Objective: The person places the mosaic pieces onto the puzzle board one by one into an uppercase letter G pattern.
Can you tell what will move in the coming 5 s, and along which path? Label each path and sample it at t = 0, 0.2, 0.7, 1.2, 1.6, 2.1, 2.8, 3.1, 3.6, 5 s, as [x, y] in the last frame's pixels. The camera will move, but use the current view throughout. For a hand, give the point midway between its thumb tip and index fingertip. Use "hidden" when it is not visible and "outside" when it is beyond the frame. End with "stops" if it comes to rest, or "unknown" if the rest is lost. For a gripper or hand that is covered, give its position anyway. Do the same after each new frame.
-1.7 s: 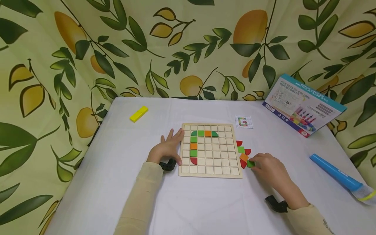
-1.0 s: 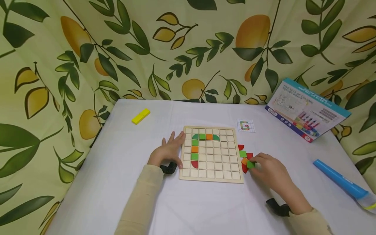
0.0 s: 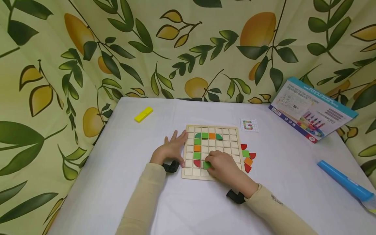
orange square tile: [248, 161] [248, 161] [248, 161] [248, 162] [248, 162] [248, 161] [216, 164] stops
right hand: [210, 167] [208, 166] [209, 164] [248, 163] [251, 166] [250, 165] [218, 166] [214, 166] [235, 158] [253, 159]

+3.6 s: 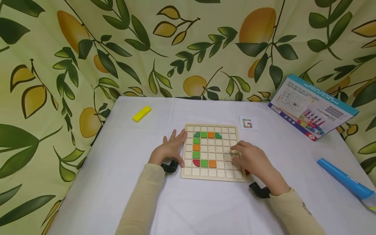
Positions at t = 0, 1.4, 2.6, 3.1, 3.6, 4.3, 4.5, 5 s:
red quarter-circle tile: hidden [252, 154] [220, 163] stops
light green square tile: [245, 152] [245, 152] [245, 152] [245, 152] [246, 154] [223, 155] [220, 155] [220, 156]
right hand: [234, 157] [253, 158] [221, 166] [247, 155] [246, 156] [224, 157] [220, 158] [226, 153]

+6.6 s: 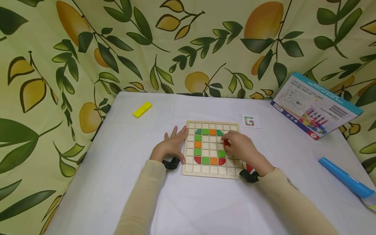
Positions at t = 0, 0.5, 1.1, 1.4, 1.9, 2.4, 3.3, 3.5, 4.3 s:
red quarter-circle tile: [249, 168] [249, 168] [249, 168] [249, 168] [249, 168] [250, 168] [237, 148] [223, 145] [214, 146]
right hand: [227, 145] [219, 147] [224, 152] [225, 157] [245, 159] [252, 171] [240, 152] [225, 148] [215, 149]

